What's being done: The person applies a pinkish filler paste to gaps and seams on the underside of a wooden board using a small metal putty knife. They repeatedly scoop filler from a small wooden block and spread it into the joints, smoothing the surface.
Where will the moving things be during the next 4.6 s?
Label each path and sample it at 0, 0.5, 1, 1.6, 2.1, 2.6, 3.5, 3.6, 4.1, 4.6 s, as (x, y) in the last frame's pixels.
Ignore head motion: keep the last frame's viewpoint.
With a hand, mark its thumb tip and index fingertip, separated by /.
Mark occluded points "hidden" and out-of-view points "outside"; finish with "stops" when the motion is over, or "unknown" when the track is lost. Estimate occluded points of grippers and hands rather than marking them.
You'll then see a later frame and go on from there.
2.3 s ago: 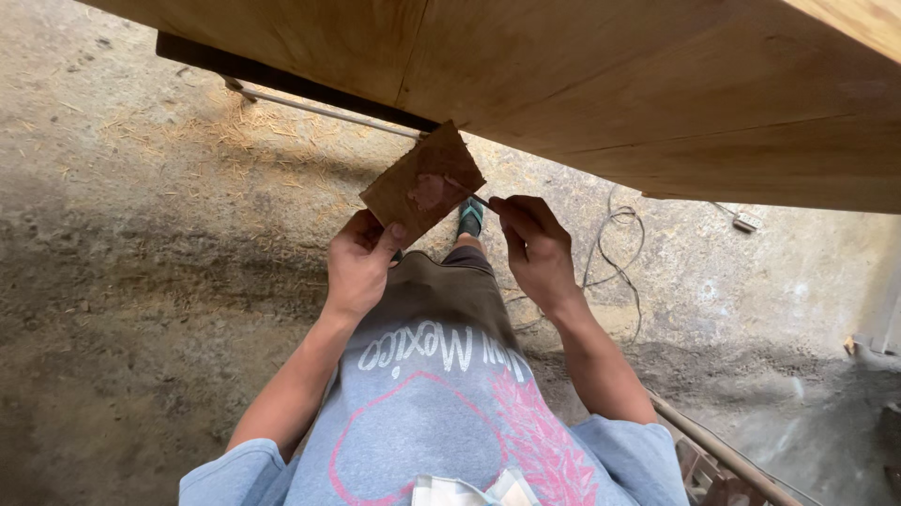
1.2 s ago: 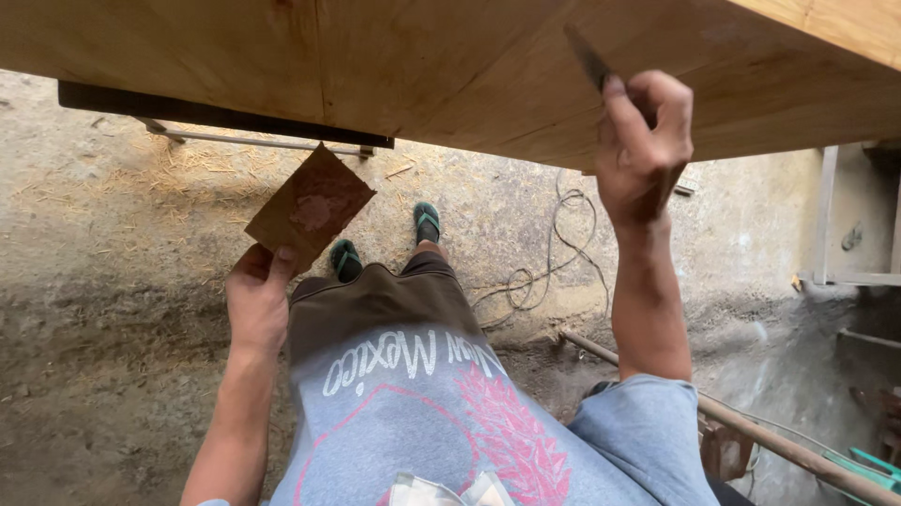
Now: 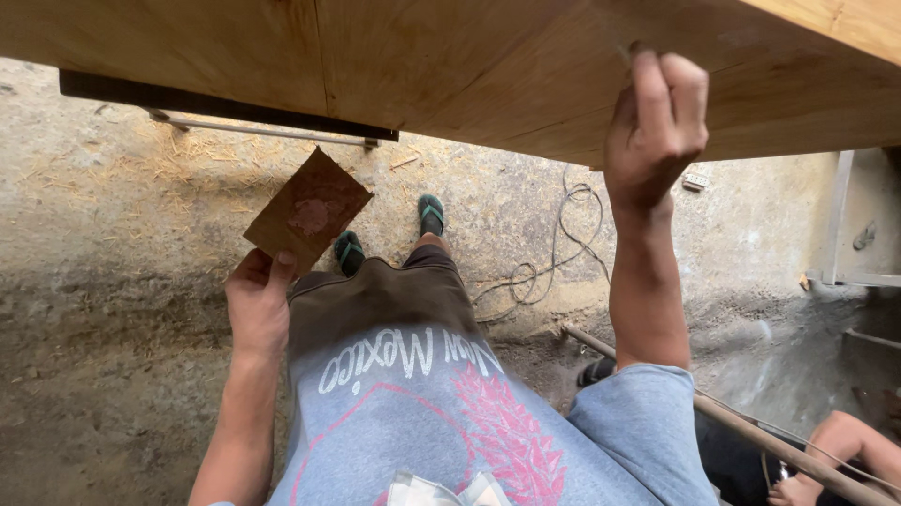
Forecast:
small metal putty knife: (632, 53) (642, 37) (634, 29) (610, 46) (600, 51) (643, 42) (664, 40) (662, 46) (653, 15) (655, 17)
right hand: (639, 58)/(642, 45) (649, 55)/(647, 35) (643, 55)/(636, 32) (630, 69)/(614, 49) (617, 67)/(602, 51) (647, 56)/(635, 60) (666, 51)/(668, 43) (677, 61)/(675, 44) (680, 46)/(673, 28) (665, 37)/(651, 21)

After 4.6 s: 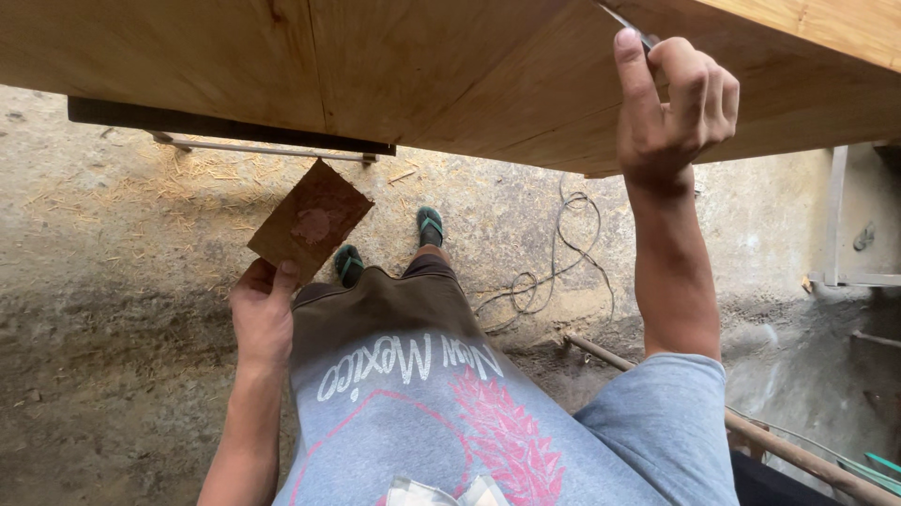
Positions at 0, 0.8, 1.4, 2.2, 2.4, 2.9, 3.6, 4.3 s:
small metal putty knife: (636, 32) (614, 43) (621, 51) (587, 63) (576, 70) (615, 49) (560, 75) (518, 116)
left hand: (292, 263)/(293, 253) (288, 264)/(292, 258) (284, 265)/(286, 259) (287, 268)/(292, 266) (285, 270)/(290, 267) (295, 269)/(298, 268) (292, 270)/(296, 271) (290, 279)/(293, 279)
right hand: (646, 52)/(632, 36) (626, 65)/(621, 37) (630, 75)/(624, 53) (597, 90)/(587, 60) (588, 100)/(579, 67) (628, 79)/(620, 50) (571, 109)/(563, 76) (531, 137)/(518, 116)

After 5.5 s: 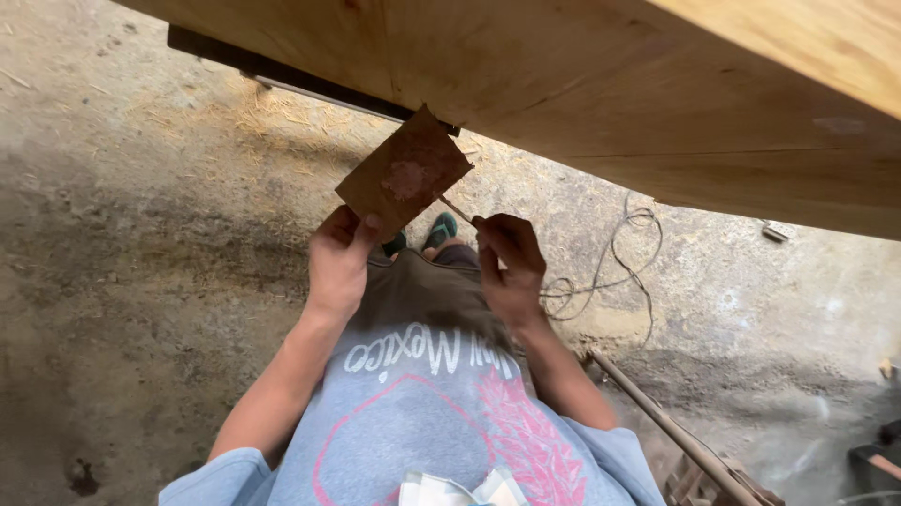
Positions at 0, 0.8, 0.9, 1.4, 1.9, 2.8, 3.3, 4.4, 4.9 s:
small wooden block with pink filler: (405, 174) (411, 173) (413, 174) (369, 172) (365, 174) (357, 177) (345, 174) (353, 175) (344, 175)
small metal putty knife: (465, 215) (638, 210) (660, 184) (675, 124) (672, 119) (683, 105) (700, 105) (707, 140) (699, 136)
left hand: (375, 218)/(378, 224) (370, 209)/(377, 209) (369, 216)/(376, 204) (326, 204)/(333, 200) (321, 206)/(329, 198) (317, 214)/(325, 207) (304, 210)/(315, 200) (313, 210)/(321, 200) (305, 212)/(315, 204)
right hand: (489, 241)/(482, 226) (640, 230)/(646, 217) (663, 207)/(671, 196) (669, 155)/(677, 125) (668, 146)/(674, 115) (709, 138)/(707, 108) (716, 140)/(717, 112) (696, 126)/(695, 109) (702, 146)/(699, 122)

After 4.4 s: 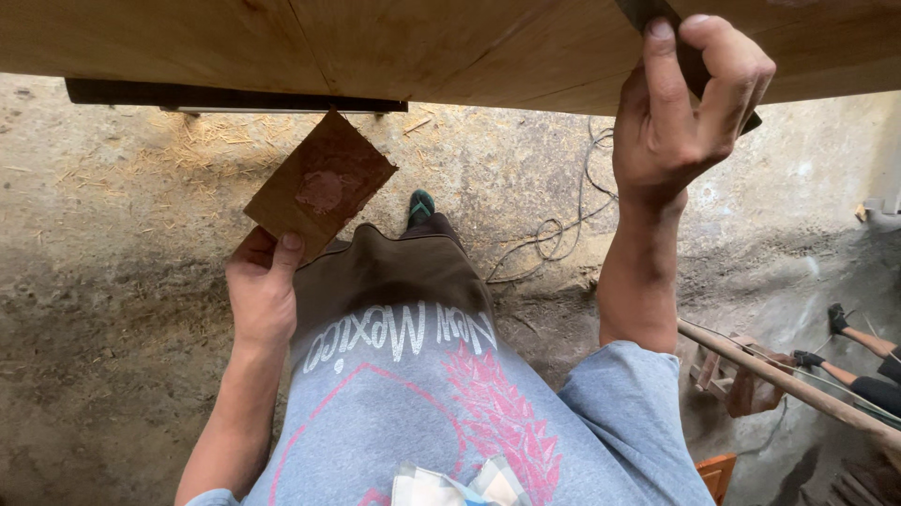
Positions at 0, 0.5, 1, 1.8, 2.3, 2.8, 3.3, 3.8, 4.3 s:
small wooden block with pink filler: (321, 186) (313, 189) (318, 190) (352, 168) (372, 217) (397, 290) (301, 276) outside outside
small metal putty knife: (676, 49) (666, 46) (593, 61) (421, 177) (540, 162) (763, 8) (650, 151) (566, 124) (476, 64)
left hand: (294, 234)/(297, 220) (286, 239)/(292, 226) (291, 244)/(301, 230) (335, 227)/(330, 206) (377, 262)/(376, 261) (401, 331)/(399, 324) (303, 355)/(281, 312) outside outside
right hand: (659, 36)/(657, 20) (669, 56)/(664, 33) (613, 97)/(607, 70) (453, 187)/(434, 175) (559, 165)/(550, 156) (833, 12)/(786, 16) (643, 163)/(666, 141) (557, 145)/(573, 135) (474, 74)/(497, 49)

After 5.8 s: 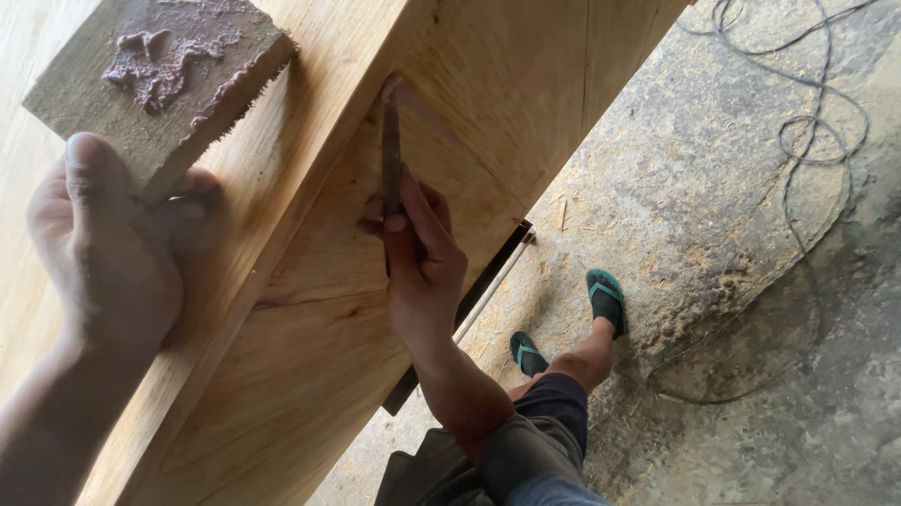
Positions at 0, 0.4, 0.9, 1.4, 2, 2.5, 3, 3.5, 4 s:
small wooden block with pink filler: (159, 77) (156, 77) (158, 86) (139, 97) (324, 437) (561, 344) (635, 252) (642, 264) (642, 267)
small metal putty knife: (391, 176) (394, 160) (424, 172) (520, 36) (329, 53) (348, 41) (344, 67) (336, 47) (382, 91)
left hand: (76, 159)/(144, 191) (76, 170)/(146, 190) (84, 165)/(142, 198) (71, 134)/(136, 152) outside/(365, 443) (611, 385)/(611, 340) (690, 272)/(680, 240) (700, 278)/(691, 244) (692, 283)/(690, 253)
right hand: (395, 216)/(402, 171) (402, 218)/(397, 178) (422, 216)/(425, 186) (579, 63)/(519, 43) outside/(313, 52) outside outside/(332, 15) outside (401, 7)/(359, 38)

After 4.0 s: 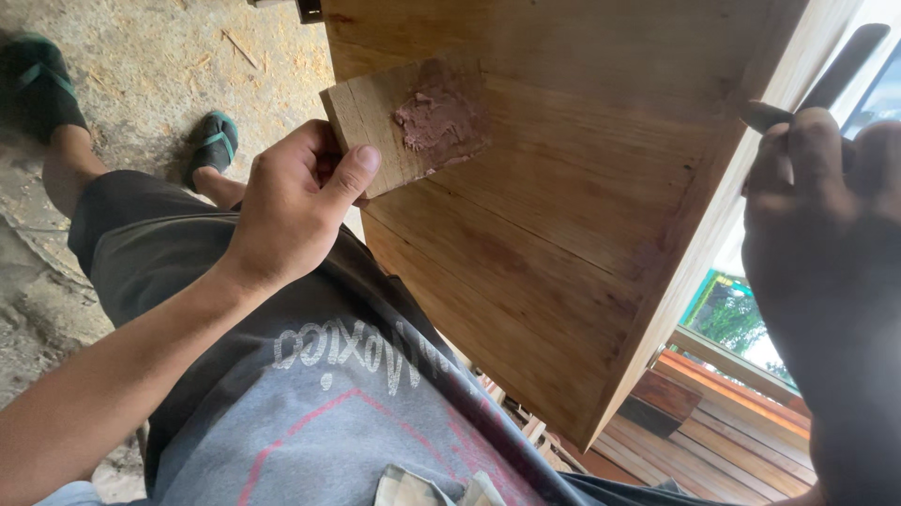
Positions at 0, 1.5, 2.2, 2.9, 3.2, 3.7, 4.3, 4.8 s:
small wooden block with pink filler: (405, 124) (426, 124) (426, 116) (433, 119) (441, 118) (429, 124) (430, 124) (429, 116)
small metal putty knife: (767, 117) (765, 150) (783, 136) (794, 148) (795, 127) (784, 116) (768, 112) (774, 87)
left hand: (372, 152)/(368, 166) (395, 145)/(380, 166) (397, 137)/(379, 161) (404, 133)/(380, 150) (414, 138)/(388, 155) (402, 148)/(382, 167) (403, 148)/(383, 166) (402, 140)/(381, 160)
right hand: (788, 171)/(803, 140) (789, 175)/(776, 159) (795, 195)/(797, 180) (822, 221)/(812, 192) (819, 163)/(816, 141) (803, 148)/(812, 148) (795, 144)/(817, 136) (795, 103)/(818, 90)

